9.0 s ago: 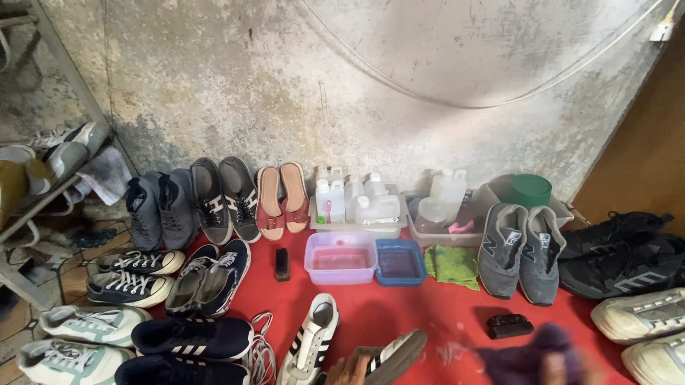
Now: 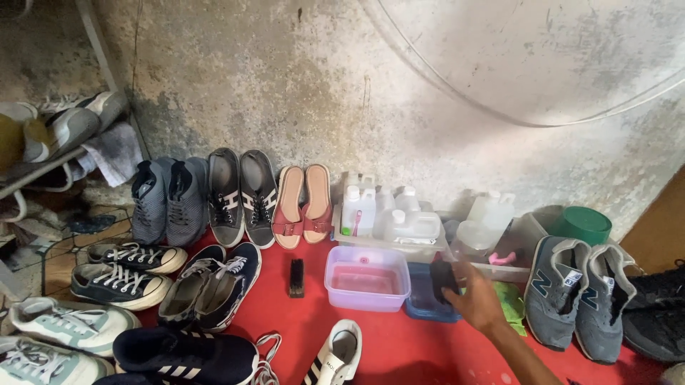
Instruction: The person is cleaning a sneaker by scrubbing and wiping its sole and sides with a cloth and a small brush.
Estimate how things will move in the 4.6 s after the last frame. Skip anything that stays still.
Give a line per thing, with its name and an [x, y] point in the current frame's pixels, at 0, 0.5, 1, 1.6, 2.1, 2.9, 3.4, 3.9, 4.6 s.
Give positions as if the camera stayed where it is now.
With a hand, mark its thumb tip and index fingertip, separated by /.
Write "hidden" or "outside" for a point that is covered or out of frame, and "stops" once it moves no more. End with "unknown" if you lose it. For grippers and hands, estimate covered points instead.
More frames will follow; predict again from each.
small dark scrubbing brush: [443, 280] [440, 378] outside outside outside outside outside outside outside
right hand: [445, 291]/[450, 269] outside/[433, 362] outside/[438, 375] outside outside outside/[447, 380] outside outside outside/[463, 380]

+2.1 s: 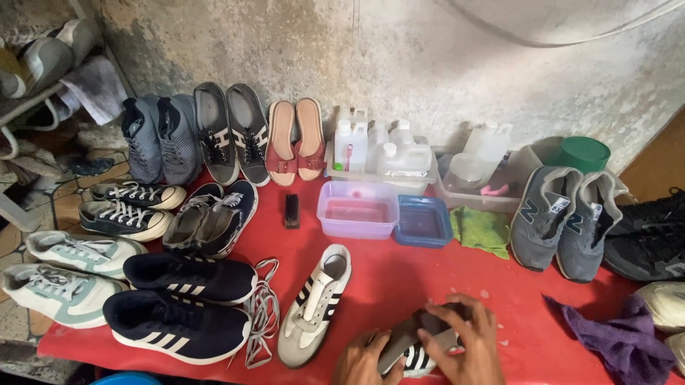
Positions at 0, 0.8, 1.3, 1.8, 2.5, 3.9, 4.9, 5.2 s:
white sneaker with black stripes and brown sole: [410, 345] [410, 323] [409, 326] [411, 326] [415, 324] stops
small dark scrubbing brush: [440, 319] [439, 299] [437, 315] [432, 325] [449, 297] [445, 304] stops
left hand: [401, 362]/[391, 332] [414, 335]/[396, 309] [410, 340]/[392, 310] [412, 344]/[394, 310] [412, 342]/[394, 310] [409, 330]/[395, 308] stops
right hand: [421, 333]/[427, 308] [421, 314]/[426, 289] [416, 334]/[423, 309] [413, 340]/[415, 316] [433, 309]/[441, 289] [430, 317]/[438, 297] [427, 310]/[432, 290] [425, 309]/[431, 291]

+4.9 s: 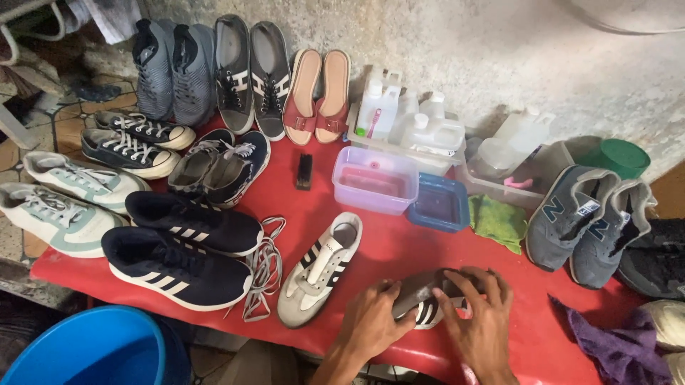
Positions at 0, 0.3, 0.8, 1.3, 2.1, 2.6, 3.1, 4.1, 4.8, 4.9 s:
small dark scrubbing brush: [459, 287] [456, 287] [462, 281] [456, 285] [453, 291] [450, 294] [450, 298] [472, 282] stops
right hand: [438, 293]/[445, 274] [435, 291]/[444, 274] [441, 287]/[449, 269] [433, 295]/[438, 273] [433, 300]/[437, 280] [431, 306]/[435, 287] [432, 316]/[435, 293] [456, 293]/[467, 273] [452, 298]/[459, 278] [451, 293]/[462, 275]

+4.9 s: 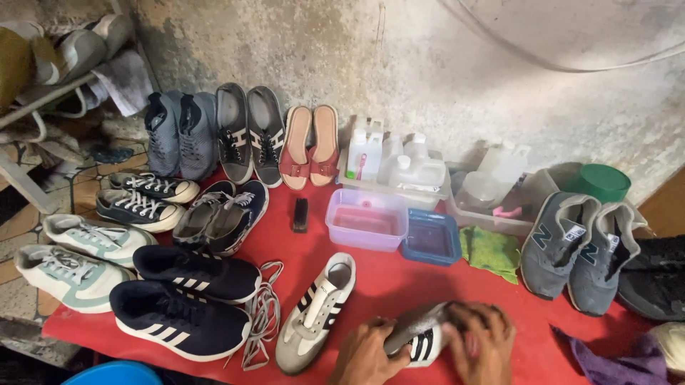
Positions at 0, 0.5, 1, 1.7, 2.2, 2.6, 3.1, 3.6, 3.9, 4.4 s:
small dark scrubbing brush: [461, 319] [449, 317] [445, 319] [441, 320] [436, 329] [451, 316] [455, 320] [454, 328] [459, 326] [448, 333]
right hand: [445, 328]/[453, 309] [430, 329]/[432, 306] [427, 331]/[428, 309] [418, 337]/[413, 317] [416, 346]/[414, 326] [434, 327]/[433, 307] [439, 331]/[435, 310] [439, 348]/[439, 324] [440, 340]/[445, 318] [428, 349]/[432, 329]

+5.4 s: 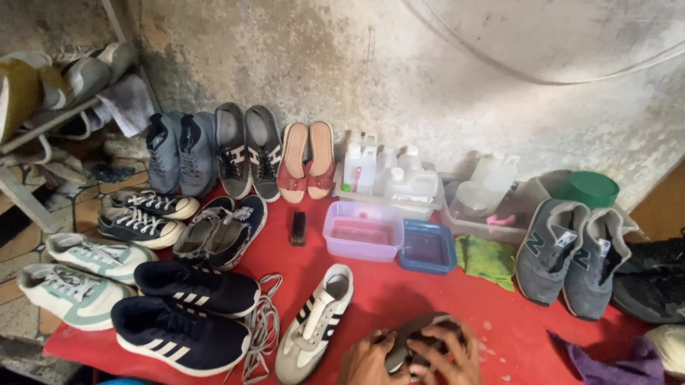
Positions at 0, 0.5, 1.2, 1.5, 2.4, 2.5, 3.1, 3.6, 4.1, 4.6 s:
small dark scrubbing brush: [428, 345] [428, 344] [449, 323] [444, 324] [454, 325] [458, 324] [467, 320] [465, 325] [464, 324] [446, 328]
right hand: [414, 365]/[411, 342] [412, 365]/[409, 342] [427, 336]/[426, 317] [421, 345]/[421, 326] [443, 339]/[436, 320] [453, 331]/[445, 312] [460, 328]/[457, 310] [458, 334]/[456, 313] [450, 333]/[448, 311] [426, 346]/[425, 324]

